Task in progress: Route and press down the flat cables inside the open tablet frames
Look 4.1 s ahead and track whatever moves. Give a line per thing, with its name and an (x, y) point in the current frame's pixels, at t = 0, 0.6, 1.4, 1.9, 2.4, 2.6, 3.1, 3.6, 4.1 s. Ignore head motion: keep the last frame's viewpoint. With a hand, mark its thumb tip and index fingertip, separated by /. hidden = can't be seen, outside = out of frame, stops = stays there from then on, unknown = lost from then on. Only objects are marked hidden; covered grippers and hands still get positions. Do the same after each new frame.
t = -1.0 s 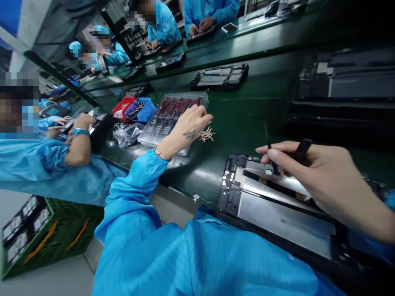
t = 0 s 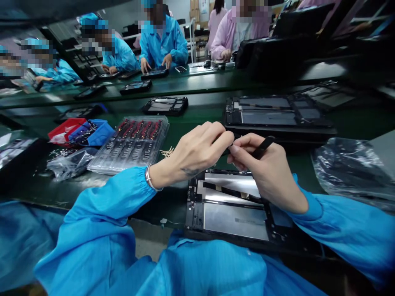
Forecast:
thin black flat cable: (235, 141) (220, 175) (226, 171) (229, 167) (223, 155) (234, 168) (242, 179) stops
black tweezers: (263, 146) (271, 166) (270, 165) (269, 165) (257, 166) (269, 174) (278, 179) (275, 178) (273, 178)
left hand: (230, 144)/(226, 144) (202, 157)/(204, 162) (162, 231)/(165, 226) (227, 167)/(214, 172) (223, 153)/(224, 160) (216, 168)/(219, 165) (218, 175)/(221, 174) (222, 184)/(227, 181) (226, 187)/(226, 182)
right hand: (229, 147)/(232, 151) (231, 163)/(235, 167) unknown

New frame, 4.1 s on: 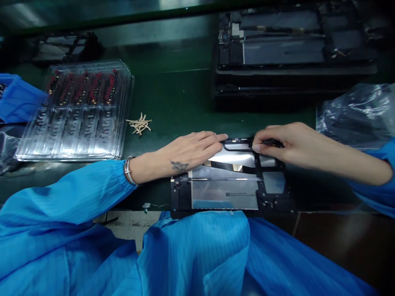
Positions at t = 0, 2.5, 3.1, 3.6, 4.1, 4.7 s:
open black tablet frame: (228, 176) (223, 177) (231, 173) hidden (355, 118) (292, 139)
thin black flat cable: (236, 149) (245, 146) (246, 142) hidden hidden hidden
black tweezers: (272, 143) (269, 233) (263, 212) hidden outside (385, 167)
left hand: (216, 160)/(216, 152) (235, 138)/(236, 138) (246, 137)/(243, 132) unknown
right hand: (253, 148)/(253, 151) (326, 257)/(223, 202) (236, 217)/(222, 210) outside (376, 147)/(377, 134) (336, 141)/(320, 122)

